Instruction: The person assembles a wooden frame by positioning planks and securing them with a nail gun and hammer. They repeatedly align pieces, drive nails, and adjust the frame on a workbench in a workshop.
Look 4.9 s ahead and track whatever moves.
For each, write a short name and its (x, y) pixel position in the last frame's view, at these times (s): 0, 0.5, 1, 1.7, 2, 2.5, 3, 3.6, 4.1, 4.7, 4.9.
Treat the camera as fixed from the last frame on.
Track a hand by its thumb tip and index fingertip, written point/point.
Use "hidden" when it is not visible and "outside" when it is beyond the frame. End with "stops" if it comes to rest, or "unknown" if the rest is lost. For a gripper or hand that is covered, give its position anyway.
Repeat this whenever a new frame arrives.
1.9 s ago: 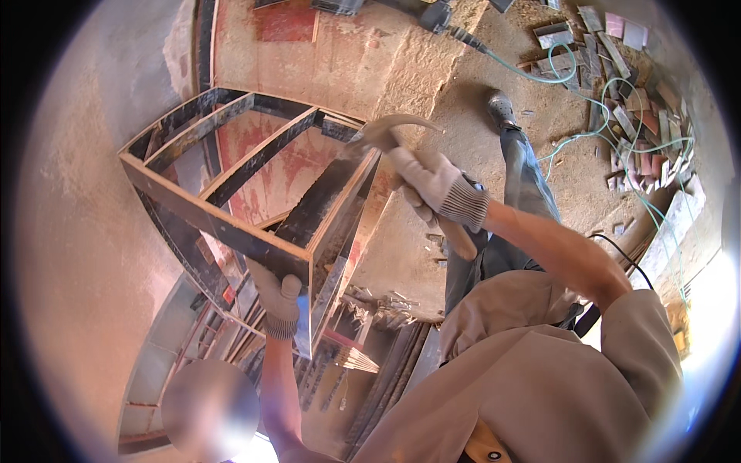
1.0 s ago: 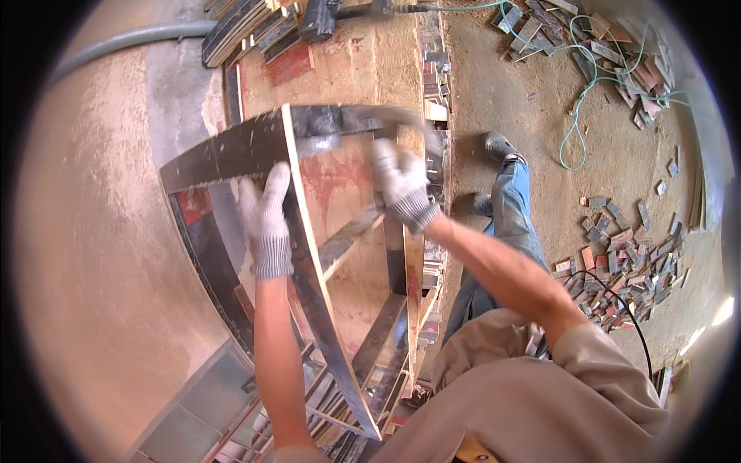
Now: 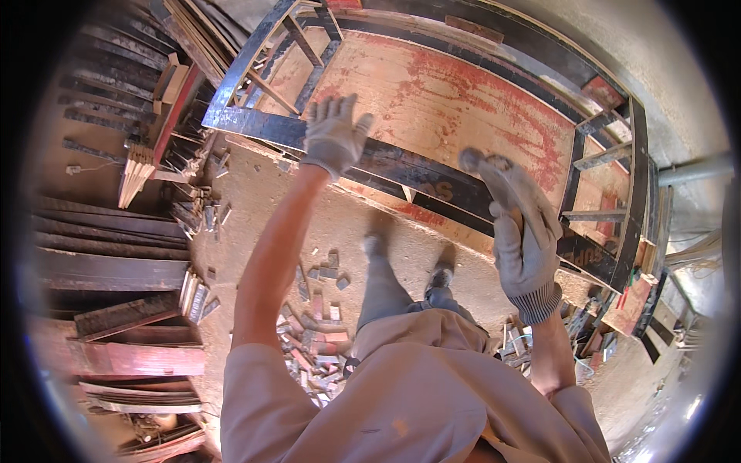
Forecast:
black wooden frame: (434, 145) (389, 121) (371, 90) (366, 87) stops
claw hammer: (504, 191) (381, 100) (260, 95) (223, 95) (217, 82) (204, 68) (266, 93) (222, 105) (232, 94) (231, 77) (216, 54)
left hand: (370, 115)/(354, 95) (367, 120)/(355, 98) (323, 117)/(321, 97) (317, 111)/(310, 94) (301, 102)/(294, 94) (300, 101)/(295, 95) (357, 123)/(353, 109) (350, 117)/(345, 110) (320, 118)/(312, 102) (263, 133)/(238, 138) (251, 137)/(224, 134)
right hand: (511, 224)/(508, 195) (370, 126)/(385, 140) (253, 107)/(268, 104) (222, 100)/(224, 99) (222, 89)/(222, 79) (202, 78)/(208, 68) (268, 106)/(261, 103) (223, 106)/(221, 104) (233, 98)/(233, 92) (233, 83)/(246, 78) (216, 66)/(232, 64)

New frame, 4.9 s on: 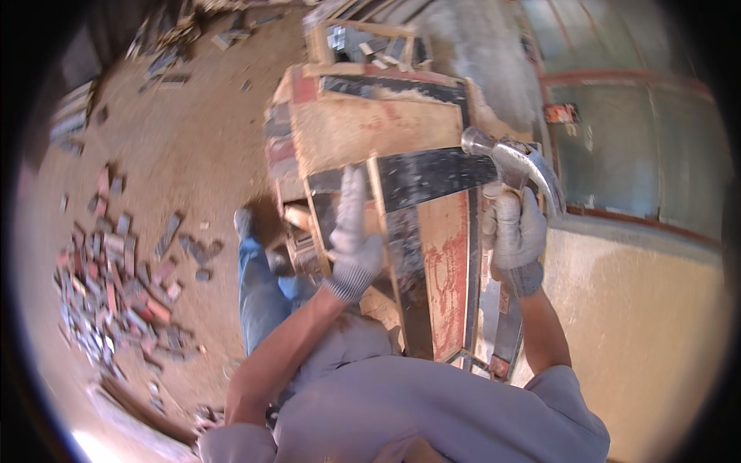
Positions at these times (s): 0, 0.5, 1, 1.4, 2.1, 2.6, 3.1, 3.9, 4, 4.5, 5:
black wooden frame: (423, 255) (423, 255) (423, 255) (423, 255) (430, 334) (438, 349) (443, 347) (408, 341) (424, 330) (441, 338) (433, 333)
claw hammer: (512, 171) (492, 181) (540, 160) (505, 264) (341, 427) hidden hidden hidden hidden hidden hidden
left hand: (369, 228)/(357, 175) (428, 170)/(403, 132) (428, 148)/(400, 150) (420, 141)/(407, 127) (428, 347)/(422, 332) (435, 386)/(426, 374) (430, 378)/(424, 371) (258, 301)/(258, 286) (271, 288)/(271, 273) (359, 278)/(374, 285) (369, 308)/(363, 309)
right hand: (496, 185)/(487, 191) (489, 189)/(489, 184) (537, 162)/(530, 167) (494, 278)/(479, 286) (332, 427)/(342, 416) (407, 449)/(408, 450) (437, 401)/(420, 402) (502, 453)/(493, 442) (524, 458)/(513, 446) (410, 403)/(403, 404) (374, 374)/(374, 375)

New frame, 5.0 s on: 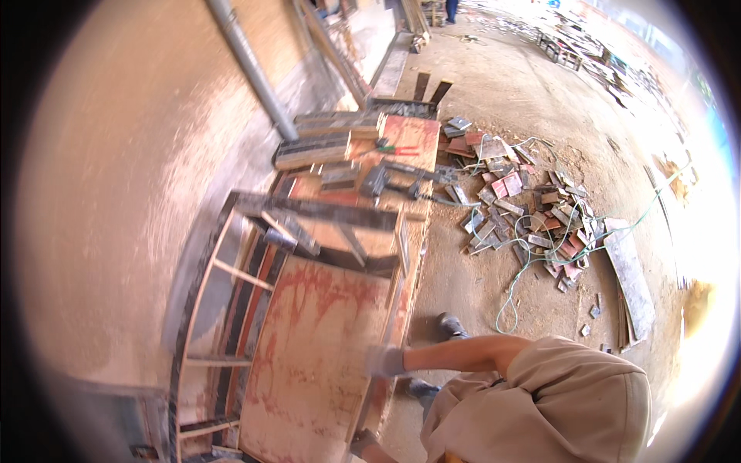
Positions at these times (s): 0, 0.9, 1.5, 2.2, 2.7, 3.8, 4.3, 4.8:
black wooden frame: (295, 336) (288, 368) stops
long black plywood plank: (421, 88) (426, 81) (457, 96) (441, 80) (321, 324) (286, 370) (287, 370) (271, 360)
left hand: (347, 424)/(353, 416) (439, 78)/(439, 101) (469, 120)/(469, 125) (475, 178)/(416, 168) outside (272, 381)/(279, 378) (273, 367)/(287, 372) (371, 301)/(367, 311)
right hand: (378, 374)/(378, 371) (570, 249)/(564, 257) (508, 138)/(500, 150) (450, 122)/(446, 118) (351, 220)/(331, 201) (330, 219)/(331, 222) (329, 232)/(332, 233) (324, 224)/(326, 224)

